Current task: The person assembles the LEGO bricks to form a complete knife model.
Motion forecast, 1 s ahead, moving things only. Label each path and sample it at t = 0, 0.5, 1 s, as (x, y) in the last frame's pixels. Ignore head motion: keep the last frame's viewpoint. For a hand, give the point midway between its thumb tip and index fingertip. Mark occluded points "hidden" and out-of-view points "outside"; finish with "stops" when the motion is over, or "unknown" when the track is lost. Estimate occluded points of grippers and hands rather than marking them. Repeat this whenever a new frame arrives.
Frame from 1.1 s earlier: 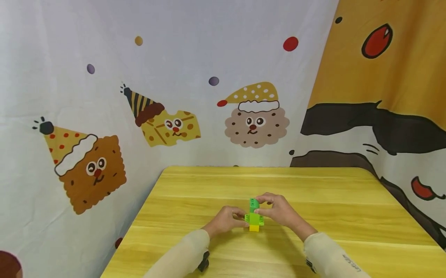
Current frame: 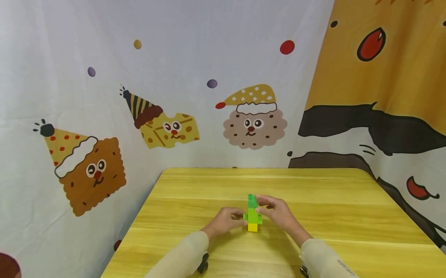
left hand: (249, 219) (248, 208) (249, 212)

